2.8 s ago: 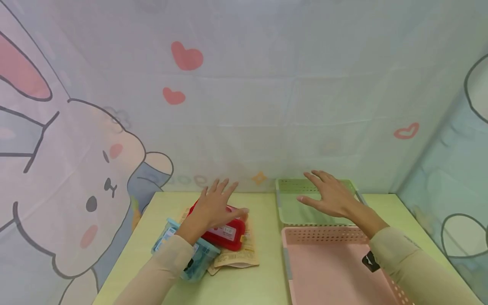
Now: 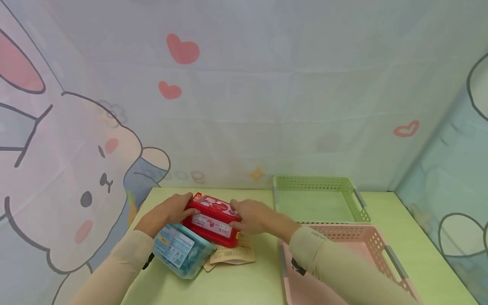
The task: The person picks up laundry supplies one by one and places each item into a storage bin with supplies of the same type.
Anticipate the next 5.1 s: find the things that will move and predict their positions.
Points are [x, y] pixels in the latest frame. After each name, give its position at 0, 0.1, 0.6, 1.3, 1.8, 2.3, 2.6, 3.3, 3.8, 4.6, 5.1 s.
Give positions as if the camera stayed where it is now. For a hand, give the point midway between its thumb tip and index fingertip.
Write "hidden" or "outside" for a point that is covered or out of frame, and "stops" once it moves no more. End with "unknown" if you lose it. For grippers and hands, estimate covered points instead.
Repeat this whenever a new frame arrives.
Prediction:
red-lidded laundry pod box: [213, 220] [213, 220] [213, 221] [212, 221] [213, 221] [215, 219] [218, 213] [223, 206] [228, 199] [236, 199] [239, 200]
left hand: [197, 206] [197, 206] [200, 205] [200, 205] [200, 205] [201, 202] [204, 195] [206, 189] [209, 185] [214, 186] [214, 187]
right hand: [230, 215] [231, 217] [232, 221] [232, 221] [232, 222] [237, 217] [242, 210] [247, 200] [254, 190] [262, 188] [263, 186]

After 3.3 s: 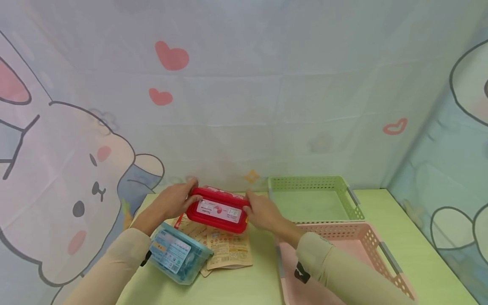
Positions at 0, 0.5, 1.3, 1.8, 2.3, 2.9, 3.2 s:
red-lidded laundry pod box: [219, 209] [224, 202] [231, 202] [234, 203] [237, 205] [244, 204] [247, 201]
left hand: [201, 193] [204, 189] [209, 189] [209, 191] [211, 189] [219, 193] [221, 194]
right hand: [242, 203] [249, 192] [256, 190] [258, 188] [261, 187] [266, 181] [267, 176]

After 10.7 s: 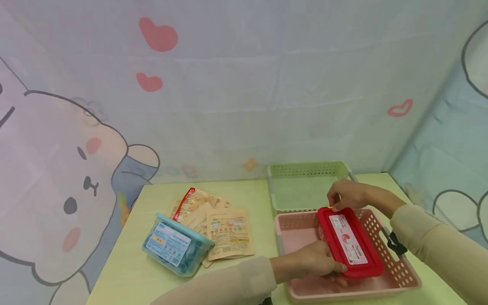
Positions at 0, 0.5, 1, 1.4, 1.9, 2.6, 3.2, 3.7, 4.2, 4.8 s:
left hand: [340, 259] [338, 258] [337, 259] [337, 260] [337, 260] [336, 262] [336, 263] [336, 262] [334, 260] [303, 246]
right hand: [324, 206] [325, 206] [324, 207] [324, 207] [324, 208] [323, 208] [322, 208] [322, 208] [322, 206] [309, 202]

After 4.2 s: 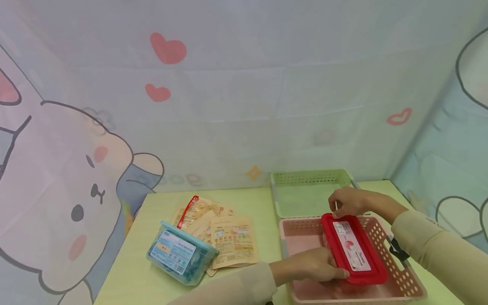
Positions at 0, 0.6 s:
left hand: [340, 266] [308, 252]
right hand: [325, 212] [313, 208]

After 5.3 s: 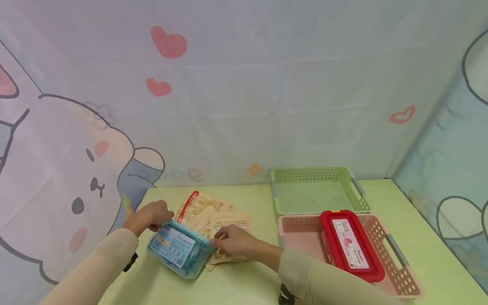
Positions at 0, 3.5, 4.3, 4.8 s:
blue-lidded laundry pod box: [181, 249] [188, 240] [198, 223] [202, 214]
right hand: [212, 236] [219, 231] [226, 220] [227, 218]

